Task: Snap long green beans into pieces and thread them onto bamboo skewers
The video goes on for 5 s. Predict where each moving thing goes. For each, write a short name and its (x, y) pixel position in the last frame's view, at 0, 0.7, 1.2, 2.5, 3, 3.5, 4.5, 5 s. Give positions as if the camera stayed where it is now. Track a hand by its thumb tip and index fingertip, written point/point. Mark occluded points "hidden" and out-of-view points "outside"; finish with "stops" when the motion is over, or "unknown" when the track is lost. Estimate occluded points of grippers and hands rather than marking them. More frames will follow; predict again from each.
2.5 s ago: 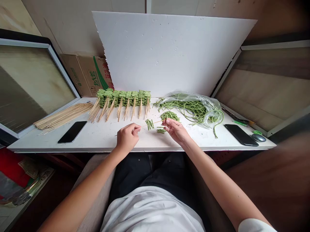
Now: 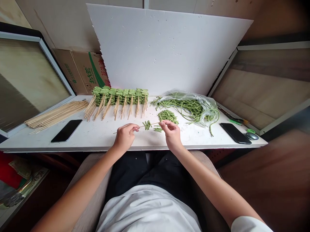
short green bean piece: (159, 123) (157, 124) (154, 126) (148, 123) (147, 122) (150, 121) stops
short green bean piece: hidden hidden hidden hidden (169, 118) (165, 119) stops
right hand: (161, 122)/(161, 124) (158, 124)/(159, 128) (154, 127)/(155, 129) (160, 126)/(158, 127) (170, 118)/(166, 119) (167, 117)/(165, 118) (165, 117)/(162, 117) (164, 118)/(162, 118)

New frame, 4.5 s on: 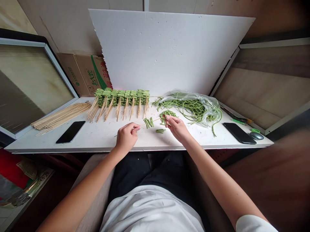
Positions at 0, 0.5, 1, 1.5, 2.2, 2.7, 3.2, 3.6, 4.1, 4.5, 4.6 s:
short green bean piece: (166, 119) (164, 120) (163, 121) (163, 122) (162, 121) (159, 123) (153, 122) (150, 123) (150, 123) (152, 120) (153, 120)
right hand: (167, 117)/(164, 118) (166, 119)/(163, 119) (164, 120)/(163, 120) (164, 120)/(164, 122) (162, 121)/(162, 121) (159, 123)/(160, 126) (163, 121)/(161, 122) (166, 124)/(164, 124) (165, 120)/(164, 121) (167, 118)/(166, 121) (167, 117)/(165, 120)

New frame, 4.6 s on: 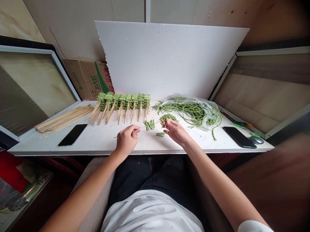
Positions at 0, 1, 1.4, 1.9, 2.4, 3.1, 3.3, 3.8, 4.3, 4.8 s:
right hand: (167, 121)/(165, 124) (168, 121)/(166, 122) (167, 121)/(165, 122) (166, 123)/(165, 123) (165, 123)/(166, 124) (166, 122)/(165, 123) (165, 123)/(165, 124) (164, 123)/(164, 124) (163, 125)/(164, 125) (163, 125)/(162, 125)

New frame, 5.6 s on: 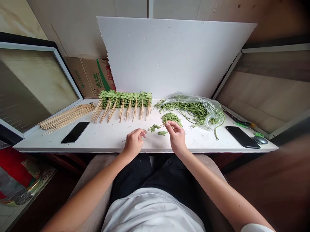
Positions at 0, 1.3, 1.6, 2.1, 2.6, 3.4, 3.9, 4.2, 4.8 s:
short green bean piece: (165, 124) (159, 128) (160, 130) (161, 130) hidden hidden hidden hidden hidden
left hand: (139, 135)/(146, 134) (143, 133)/(147, 135) (144, 134)/(147, 136) (144, 133)/(147, 135) (140, 132)/(145, 133) (137, 130)/(141, 131) stops
right hand: (166, 124)/(165, 124) (159, 129)/(159, 128) (160, 130)/(160, 129) (160, 130)/(160, 128) (163, 130)/(162, 125) (165, 128)/(163, 128) (167, 124)/(166, 122) (167, 123)/(165, 124) (166, 123)/(162, 122)

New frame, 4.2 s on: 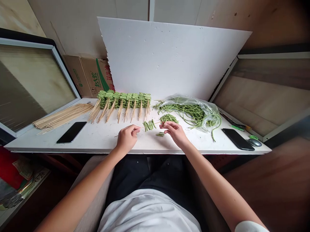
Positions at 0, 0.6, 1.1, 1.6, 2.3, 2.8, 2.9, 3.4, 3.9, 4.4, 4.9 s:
bamboo skewer with green bean pieces: (145, 127) (145, 127) (144, 129) (145, 129) (146, 131) (147, 132) (147, 132) (147, 130) (149, 130) stops
left hand: (137, 130)/(140, 130) (136, 131)/(141, 131) (133, 133)/(140, 132) (135, 132)/(141, 132) (134, 134)/(142, 134) (137, 135)/(144, 135) (137, 135)/(144, 135) (138, 133)/(143, 133) (141, 132)/(145, 133) stops
right hand: (165, 124)/(163, 125) (165, 124)/(161, 123) (163, 126)/(161, 128) (164, 125)/(162, 125) (164, 125)/(163, 126) (160, 128)/(159, 130) (160, 129)/(159, 131) (161, 128)/(160, 129) (161, 127)/(159, 127) (163, 127)/(163, 121) (166, 124)/(163, 121)

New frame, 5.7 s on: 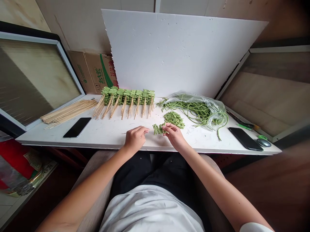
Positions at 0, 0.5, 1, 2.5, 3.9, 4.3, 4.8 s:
short green bean piece: (163, 128) (162, 128) (161, 122) (160, 126) (160, 123) (159, 123) (161, 121)
right hand: (163, 126)/(164, 127) (163, 126)/(164, 127) (162, 129)/(166, 123) (182, 119)/(183, 122) (194, 122)/(189, 118) (191, 123)/(185, 120) (175, 119)/(173, 119)

